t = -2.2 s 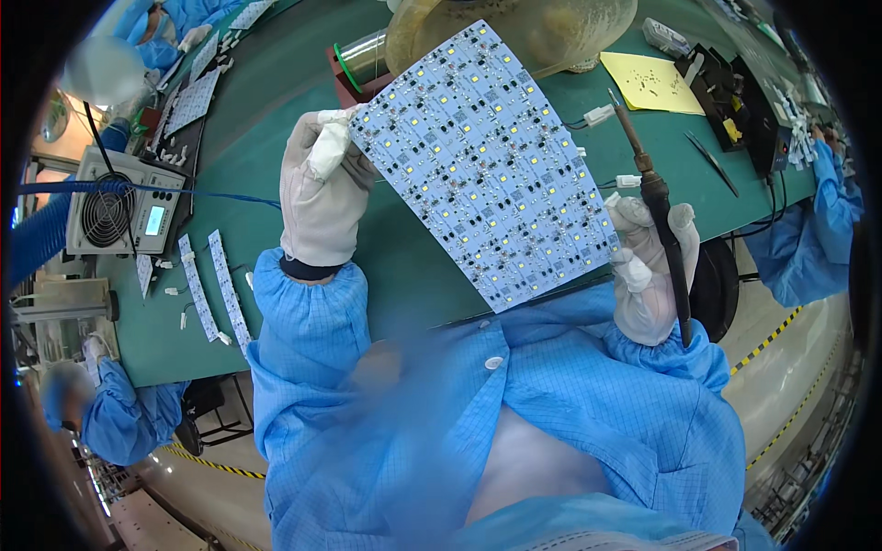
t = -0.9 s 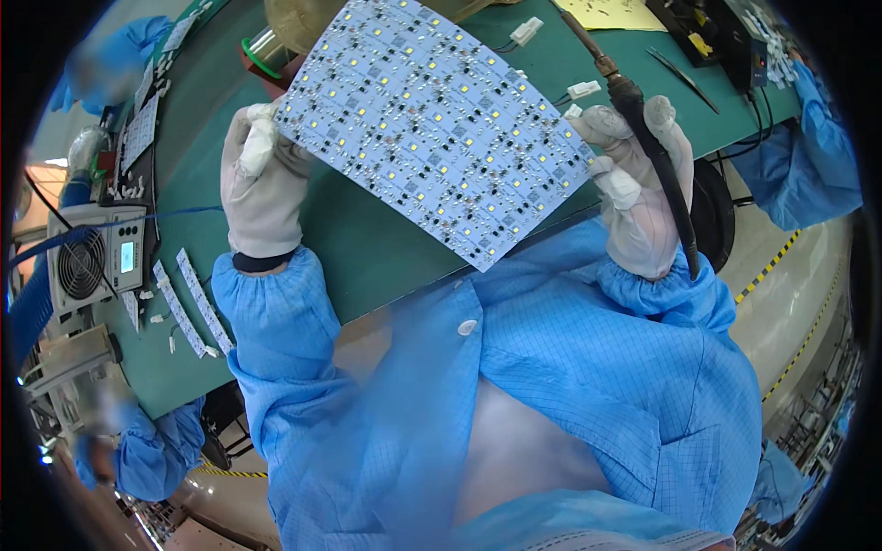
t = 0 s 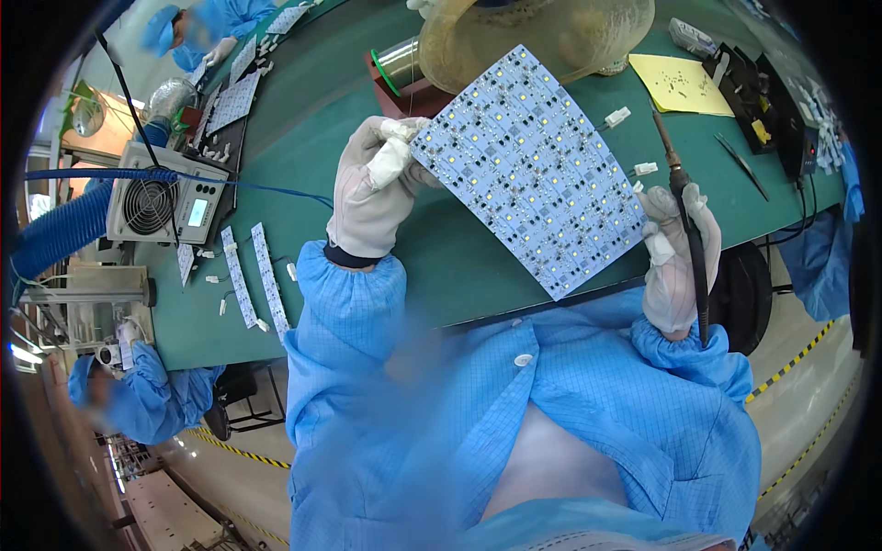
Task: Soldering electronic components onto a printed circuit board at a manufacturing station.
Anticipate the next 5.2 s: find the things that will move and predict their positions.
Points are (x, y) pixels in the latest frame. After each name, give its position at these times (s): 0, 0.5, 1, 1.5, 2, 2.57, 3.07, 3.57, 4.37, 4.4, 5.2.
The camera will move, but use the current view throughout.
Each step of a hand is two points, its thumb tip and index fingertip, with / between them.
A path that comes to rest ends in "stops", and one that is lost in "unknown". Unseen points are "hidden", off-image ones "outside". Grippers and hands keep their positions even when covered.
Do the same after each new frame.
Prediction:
large white LED circuit board panel: (531, 172) (528, 173) (521, 174) (517, 172) (517, 185) stops
soldering iron: (681, 190) (670, 210) (659, 213) (659, 218) (658, 223) (659, 222) (668, 218) (665, 215) (656, 219) stops
right hand: (658, 233)/(685, 195) (642, 244)/(656, 234) (630, 249)/(646, 239) (627, 254)/(648, 246) (618, 258)/(644, 253) (621, 259)/(645, 252) (635, 256)/(660, 249) (639, 254)/(661, 241) (634, 255)/(648, 244) (633, 256)/(647, 246) (633, 257)/(641, 246)

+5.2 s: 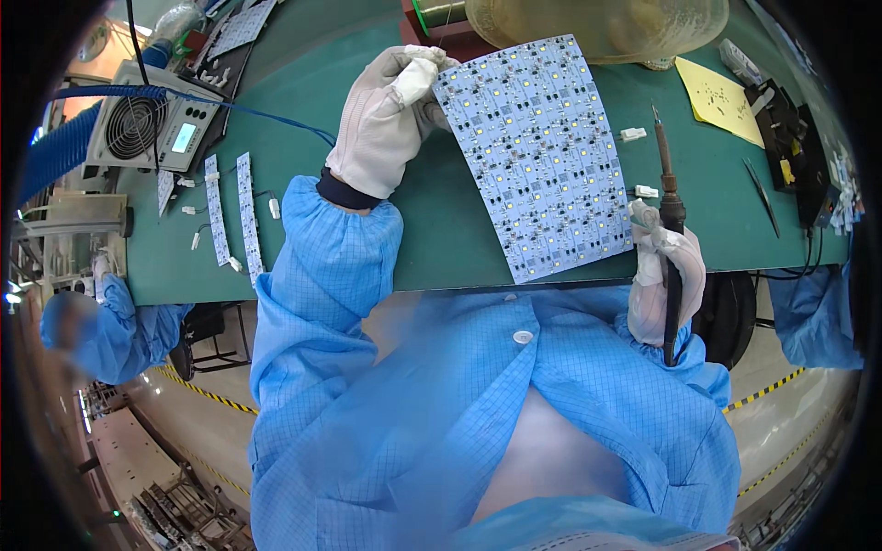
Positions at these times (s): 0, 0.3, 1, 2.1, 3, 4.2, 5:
large white LED circuit board panel: (536, 156) (539, 155) (534, 153) (541, 174) stops
soldering iron: (673, 218) (673, 218) (680, 193) (697, 178) (688, 170) (693, 163) (688, 161)
left hand: (420, 63)/(440, 60) (421, 60)/(441, 62) (424, 61)/(432, 68) (484, 123)/(459, 86) (512, 135)/(496, 77) (540, 166)/(527, 115) (540, 168)/(530, 123)
right hand: (646, 253)/(658, 245) (645, 253)/(660, 246) (654, 232)/(678, 210) (689, 211)/(695, 193) (696, 215)/(688, 180) (704, 197)/(694, 166) (702, 199)/(692, 165)

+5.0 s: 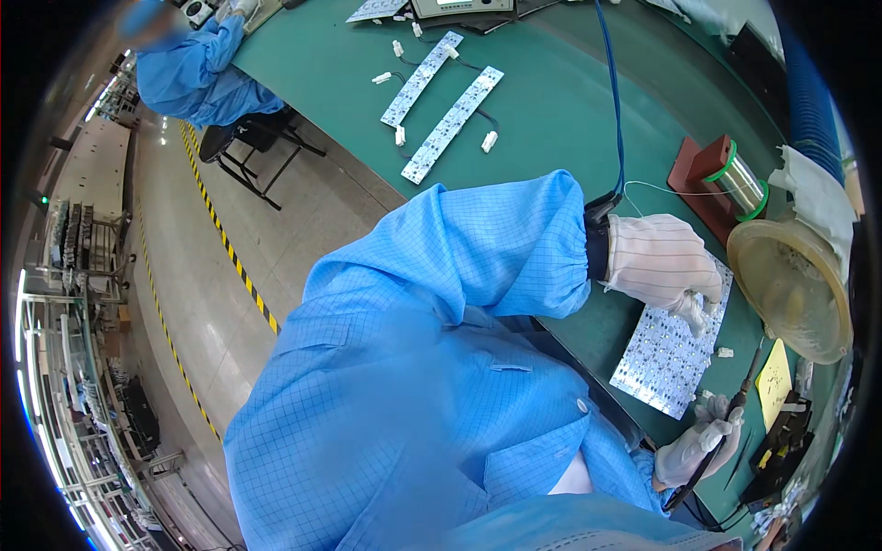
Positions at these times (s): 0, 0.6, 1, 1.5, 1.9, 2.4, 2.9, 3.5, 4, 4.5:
soldering iron: (737, 404) (736, 403) (731, 407) (729, 408) (737, 435) (745, 435) (744, 432) (740, 446) (775, 433) (771, 433)
narrow LED circuit strip with wired connectors: (420, 80) (420, 80) (420, 80) (406, 25) (680, 309) (692, 354) (698, 347) (713, 347) (753, 305) (738, 307)
left hand: (688, 336)/(702, 303) (692, 324)/(707, 291) (425, 85)/(407, 73) (349, 62)/(349, 71) (654, 208)/(641, 215) (692, 273)/(670, 271) (696, 251)/(681, 262) (702, 247)/(699, 257) (729, 374)/(737, 342) (737, 358)/(719, 340)
right hand: (727, 432)/(734, 406) (722, 431)/(733, 406) (716, 434)/(727, 409) (717, 434)/(721, 413) (715, 479)/(732, 441) (704, 429)/(738, 445) (708, 433)/(742, 440) (710, 428)/(719, 456) (752, 423)/(773, 438) (743, 415)/(763, 437)

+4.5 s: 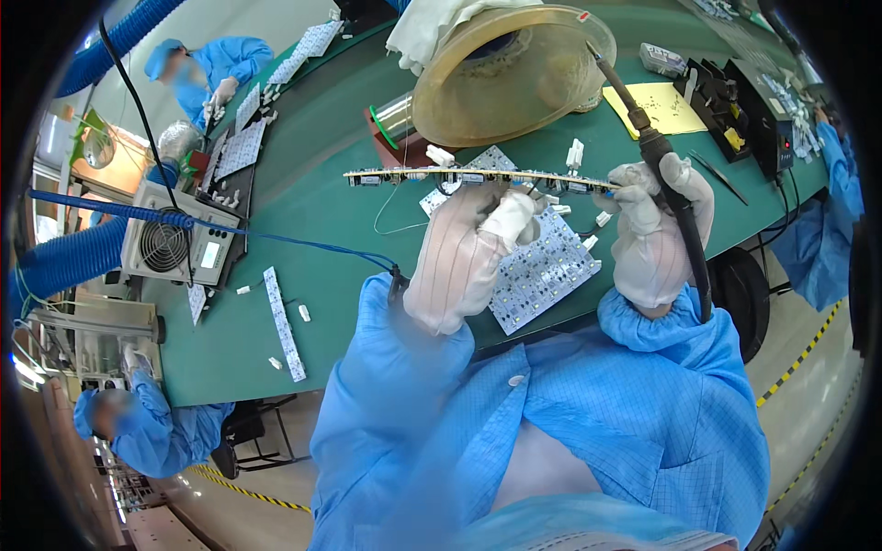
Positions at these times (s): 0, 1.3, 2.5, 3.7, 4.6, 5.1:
soldering iron: (657, 154) (668, 156) (652, 164) (668, 193) (633, 251) (642, 242)
narrow LED circuit strip with wired connectors: (482, 176) (500, 156) (492, 165) (453, 260) stops
left hand: (520, 202)/(518, 205) (527, 205)/(528, 199) (538, 218)/(528, 209) (526, 271)/(547, 215) (532, 270)/(530, 228) (526, 258)/(530, 214)
right hand: (614, 196)/(658, 168) (642, 192)/(678, 161) (627, 198)/(658, 164) (644, 257)/(662, 231) (691, 270)/(651, 263) (702, 258)/(657, 251)

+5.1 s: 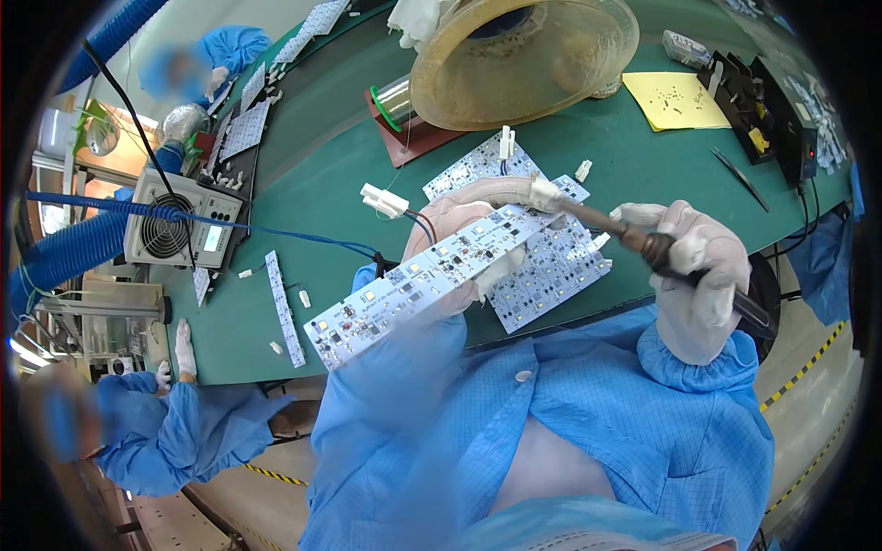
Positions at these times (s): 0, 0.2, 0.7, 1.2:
soldering iron: (660, 252) (686, 200) (673, 265) (659, 260)
narrow LED circuit strip with wired connectors: (449, 262) (450, 247) (482, 276) (501, 283)
left hand: (531, 262)/(539, 211) (528, 266)/(546, 212) (547, 256)/(546, 220) (545, 265)/(557, 216)
right hand: (723, 279)/(675, 263) (736, 284)/(697, 213) (783, 337)/(689, 277) (763, 287)/(667, 272)

